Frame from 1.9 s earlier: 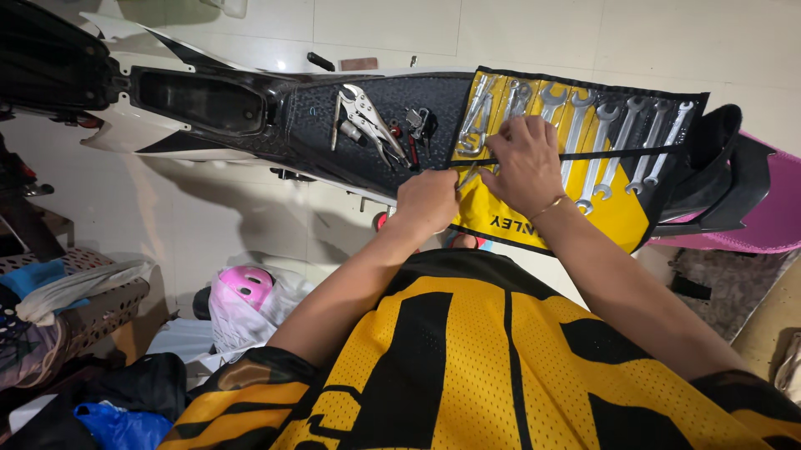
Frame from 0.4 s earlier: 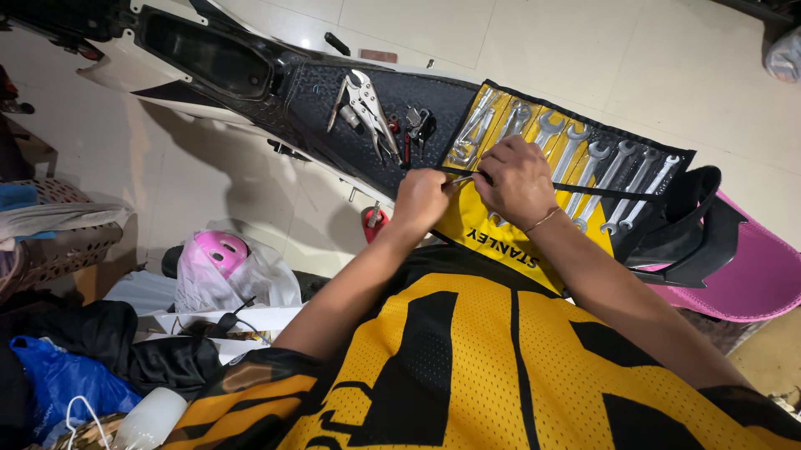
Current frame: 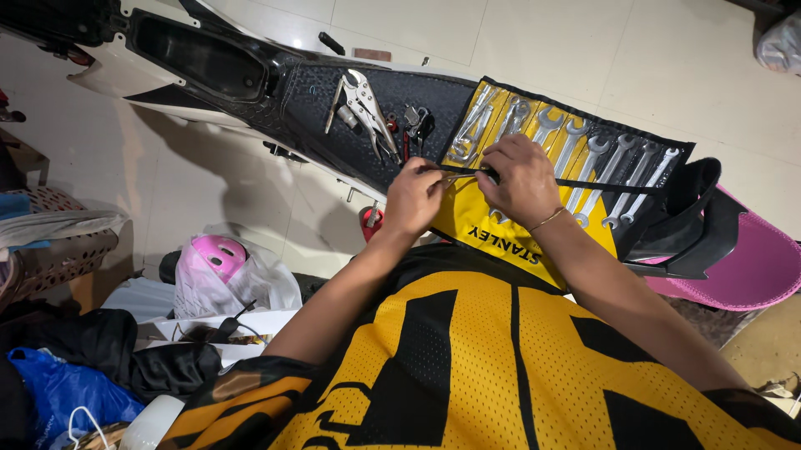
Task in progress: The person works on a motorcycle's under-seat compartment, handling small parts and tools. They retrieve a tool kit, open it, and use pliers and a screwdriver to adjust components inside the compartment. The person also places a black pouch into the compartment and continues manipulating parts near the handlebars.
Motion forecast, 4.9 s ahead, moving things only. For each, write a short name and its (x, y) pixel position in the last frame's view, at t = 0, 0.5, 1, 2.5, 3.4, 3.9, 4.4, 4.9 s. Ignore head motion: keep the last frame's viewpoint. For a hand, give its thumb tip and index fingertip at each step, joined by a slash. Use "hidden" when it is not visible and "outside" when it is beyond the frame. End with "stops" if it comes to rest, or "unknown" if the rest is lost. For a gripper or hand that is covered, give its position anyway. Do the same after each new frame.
small thin metal wrench: (456, 176) (436, 184) (447, 178) (446, 171) (447, 172) hidden hidden hidden
left hand: (442, 182)/(445, 175) (428, 201)/(424, 183) (447, 185)/(434, 180) (449, 175)/(440, 166) (433, 177)/(437, 170) (441, 165)/(445, 154) (449, 162)/(440, 135) (456, 156)/(441, 126)

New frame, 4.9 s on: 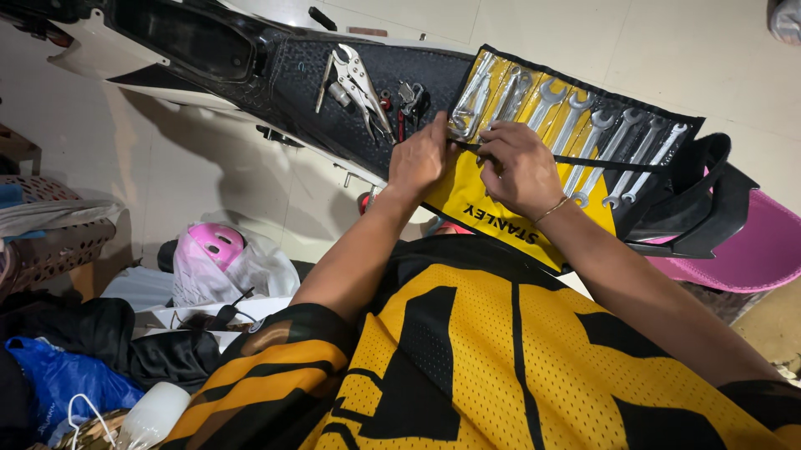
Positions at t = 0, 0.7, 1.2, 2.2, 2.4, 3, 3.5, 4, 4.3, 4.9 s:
yellow and black Stanley wrench roll: (561, 157) (546, 162) (570, 173) (558, 154) (553, 155) (550, 155) (560, 157) (565, 159) (565, 160) (583, 167)
left hand: (457, 141)/(441, 110) (455, 137)/(431, 137) (483, 140)/(463, 138) (466, 146)/(447, 110) (470, 144)/(445, 107) (588, 203)/(590, 130) (555, 217)/(570, 148) (535, 210)/(550, 155) (530, 207)/(546, 159) (508, 153)/(482, 117)
right hand: (490, 161)/(484, 151) (583, 169)/(610, 136) (785, 197)/(792, 199) (617, 197)/(657, 151) (623, 197)/(651, 153) (606, 202)/(642, 159) (586, 208)/(631, 147) (587, 206)/(638, 152) (588, 207)/(639, 150) (695, 205)/(725, 181)

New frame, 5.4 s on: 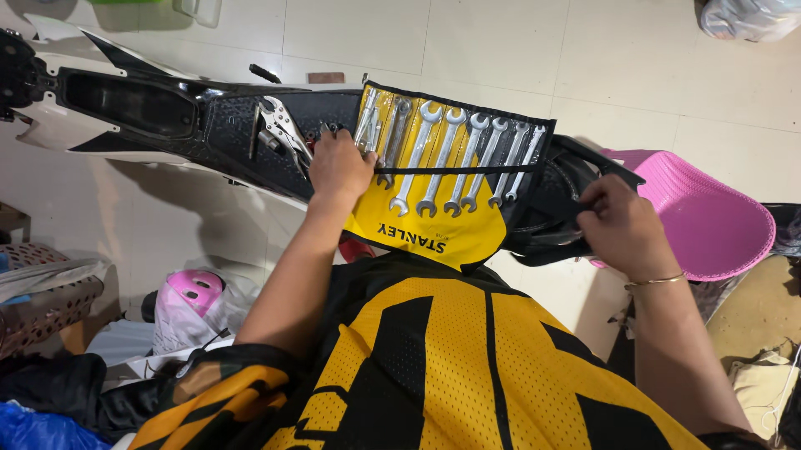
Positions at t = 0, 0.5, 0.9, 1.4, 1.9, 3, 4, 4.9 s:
yellow and black Stanley wrench roll: (448, 172) (437, 172) (433, 171) (413, 183) (425, 182) (413, 184) (412, 189) (422, 189)
left hand: (375, 158)/(348, 142) (370, 148)/(352, 136) (372, 150)/(359, 145) (381, 157)/(353, 132) (385, 163)/(362, 142) (351, 222)/(346, 180) (393, 195)/(371, 156) (415, 192)/(400, 140)
right hand: (585, 214)/(586, 198) (614, 186)/(600, 185) (629, 159)/(630, 132) (378, 131)/(350, 116) (395, 145)/(366, 122) (402, 124)/(388, 115) (406, 127)/(364, 113) (437, 155)/(424, 137)

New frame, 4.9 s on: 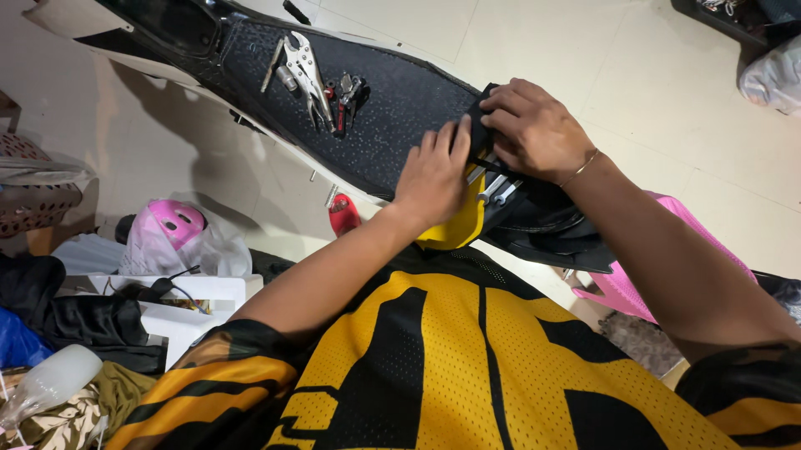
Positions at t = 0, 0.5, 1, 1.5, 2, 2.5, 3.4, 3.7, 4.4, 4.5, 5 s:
yellow and black Stanley wrench roll: (473, 175) (469, 170) (452, 144) (458, 153) (460, 159) (464, 164) (448, 171) (458, 167) (459, 163) (462, 164) (493, 145)
left hand: (463, 176)/(463, 118) (465, 174)/(443, 128) (436, 155)/(439, 106) (425, 165)/(448, 120) (432, 192)/(435, 141) (449, 189)/(454, 144) (454, 187)/(457, 142) (467, 201)/(452, 157) (448, 196)/(463, 129) (450, 199)/(470, 133) (469, 180)/(478, 115)
right hand: (498, 143)/(491, 120) (503, 135)/(479, 98) (483, 139)/(461, 106) (481, 156)/(470, 127) (499, 178)/(479, 150) (503, 215)/(506, 202) (494, 173)/(473, 173) (450, 48)/(434, 56) (456, 90)/(442, 94) (466, 90)/(452, 101) (500, 141)/(488, 113)

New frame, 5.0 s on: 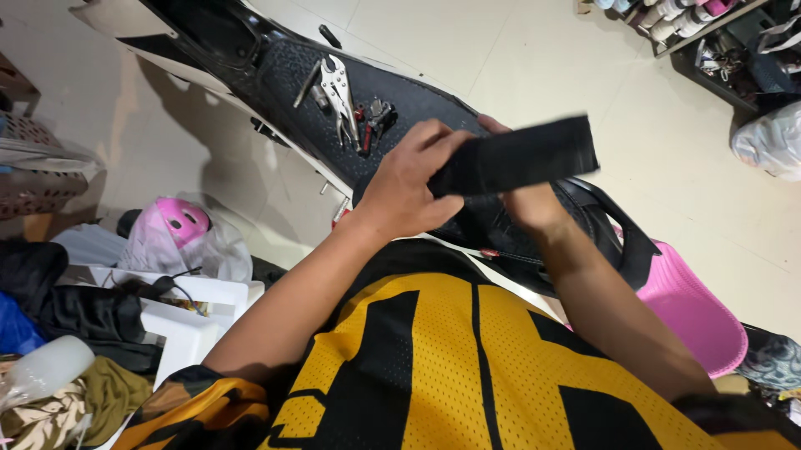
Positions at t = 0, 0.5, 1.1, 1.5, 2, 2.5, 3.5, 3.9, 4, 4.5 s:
yellow and black Stanley wrench roll: (482, 165) (421, 147) (431, 151) (441, 159) (452, 175) (445, 176) (439, 171) (435, 176) stops
left hand: (456, 195)/(467, 134) (434, 175)/(427, 149) (435, 179)/(422, 151) (442, 183)/(435, 159) (444, 194)/(442, 153) (445, 206)/(430, 171) (423, 189)/(424, 167) (427, 190)/(427, 159) (429, 203)/(425, 167) (424, 186)/(430, 149)
right hand: (490, 162)/(481, 136) (466, 183)/(471, 209) (484, 204)/(495, 230) (481, 211)/(488, 238) (466, 201)/(468, 225) (474, 214)/(478, 236) (462, 191)/(458, 210) (454, 184)/(448, 200) (451, 181)/(445, 198) (457, 165)/(449, 182)

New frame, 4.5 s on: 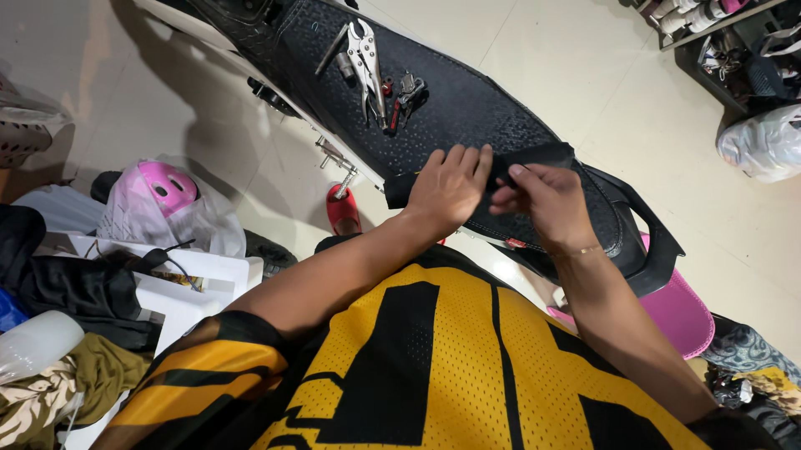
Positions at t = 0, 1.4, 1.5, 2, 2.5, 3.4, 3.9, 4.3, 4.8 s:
yellow and black Stanley wrench roll: (486, 172) (476, 162) (473, 162) (472, 162) (472, 163) (471, 160) (457, 174) (410, 168) (342, 141)
left hand: (473, 182)/(484, 144) (463, 184)/(468, 141) (462, 183)/(467, 141) (460, 173)/(465, 142) (468, 182)/(457, 157) (466, 180)/(456, 156) (449, 186)/(455, 196) (396, 181)/(409, 199) (337, 201)/(315, 158)
right hand: (516, 165)/(502, 181) (510, 195)/(498, 211) (503, 184)/(492, 201) (483, 135)/(475, 148) (488, 137)/(487, 143) (479, 132)/(484, 127) (572, 144)/(575, 131) (422, 167)/(415, 173) (344, 162)/(348, 155)

